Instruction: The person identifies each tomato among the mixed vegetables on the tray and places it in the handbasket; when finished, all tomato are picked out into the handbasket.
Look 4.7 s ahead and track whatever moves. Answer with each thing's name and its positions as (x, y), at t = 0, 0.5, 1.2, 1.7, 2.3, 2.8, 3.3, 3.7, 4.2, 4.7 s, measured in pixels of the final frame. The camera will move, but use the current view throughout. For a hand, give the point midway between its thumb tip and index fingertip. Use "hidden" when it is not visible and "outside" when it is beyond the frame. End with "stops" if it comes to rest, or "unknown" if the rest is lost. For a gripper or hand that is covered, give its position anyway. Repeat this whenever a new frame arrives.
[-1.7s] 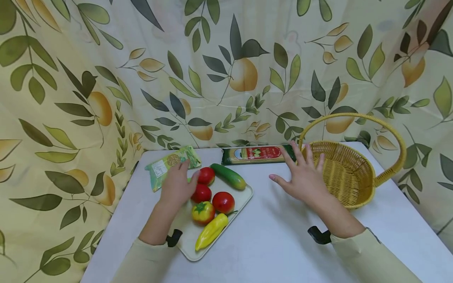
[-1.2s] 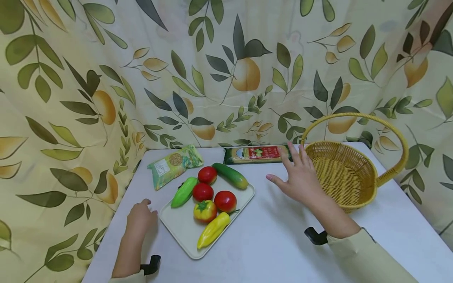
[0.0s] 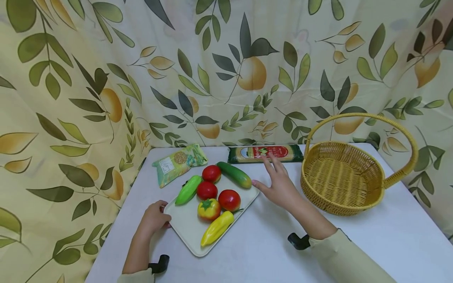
red and yellow tomato: (229, 200) (229, 200) (229, 200) (229, 200) (229, 200) (229, 199) (229, 200) (229, 199) (228, 195) (227, 191)
right hand: (265, 168) (255, 173) (244, 181) (240, 186) (234, 193) (233, 197) (232, 198) (232, 197) (233, 190) (233, 186)

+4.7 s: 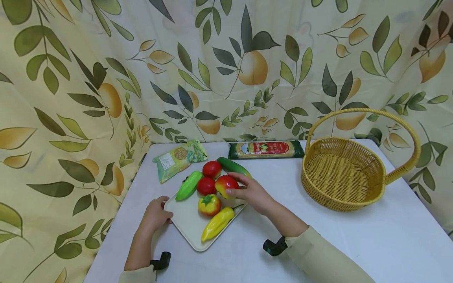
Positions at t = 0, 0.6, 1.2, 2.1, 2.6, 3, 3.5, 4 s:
red and yellow tomato: (227, 187) (228, 181) (236, 176) (252, 168) (259, 164) (265, 161) (271, 159) (275, 159)
right hand: (234, 182) (237, 176) (245, 171) (262, 162) (269, 158) (275, 155) (281, 154) (285, 153)

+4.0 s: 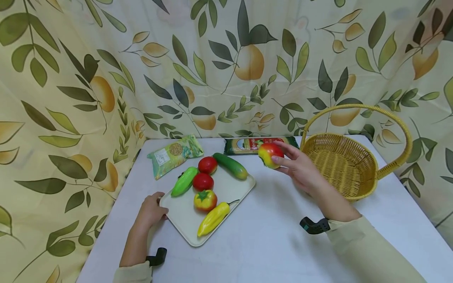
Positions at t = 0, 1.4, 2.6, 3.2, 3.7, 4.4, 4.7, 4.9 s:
red and yellow tomato: (271, 155) (292, 153) (310, 155) (313, 156) (317, 159) (320, 160) stops
right hand: (281, 149) (302, 147) (318, 149) (321, 151) (324, 154) (324, 157) stops

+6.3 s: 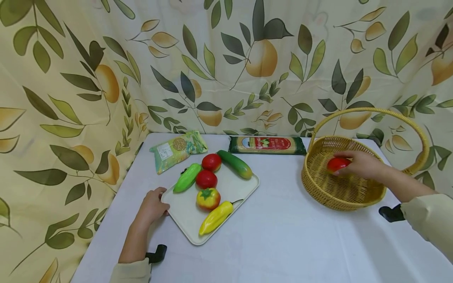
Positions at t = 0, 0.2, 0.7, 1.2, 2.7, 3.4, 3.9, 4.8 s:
red and yellow tomato: (340, 165) (341, 165) (343, 167) (343, 171) (352, 179) stops
right hand: (341, 164) (344, 164) (345, 166) (345, 169) (337, 148) (312, 145) (297, 145) (275, 147)

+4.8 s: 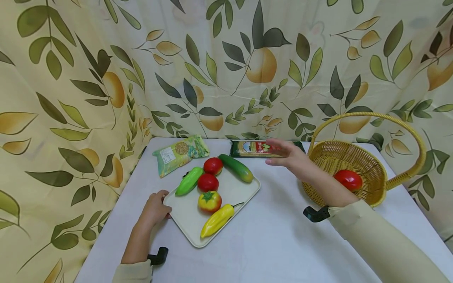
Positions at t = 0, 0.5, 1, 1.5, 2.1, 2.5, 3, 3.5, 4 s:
right hand: (274, 150) (266, 153) (256, 157) (248, 162) (236, 170) (231, 175) (224, 182) (219, 187) (218, 193)

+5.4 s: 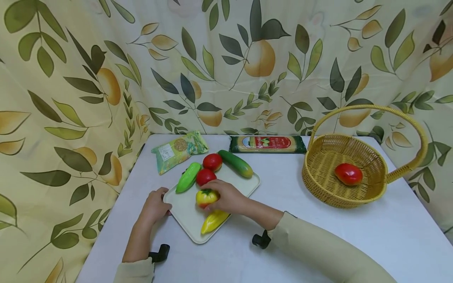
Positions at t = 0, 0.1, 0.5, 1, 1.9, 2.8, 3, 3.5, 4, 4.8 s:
red and yellow tomato: (207, 199) (207, 196) (205, 189) (206, 182) (209, 172) (222, 164) (225, 163) (234, 159) (238, 157) (244, 153)
right hand: (211, 198) (211, 196) (210, 187) (211, 179) (217, 168) (230, 160) (233, 159) (242, 155) (246, 153) (253, 149)

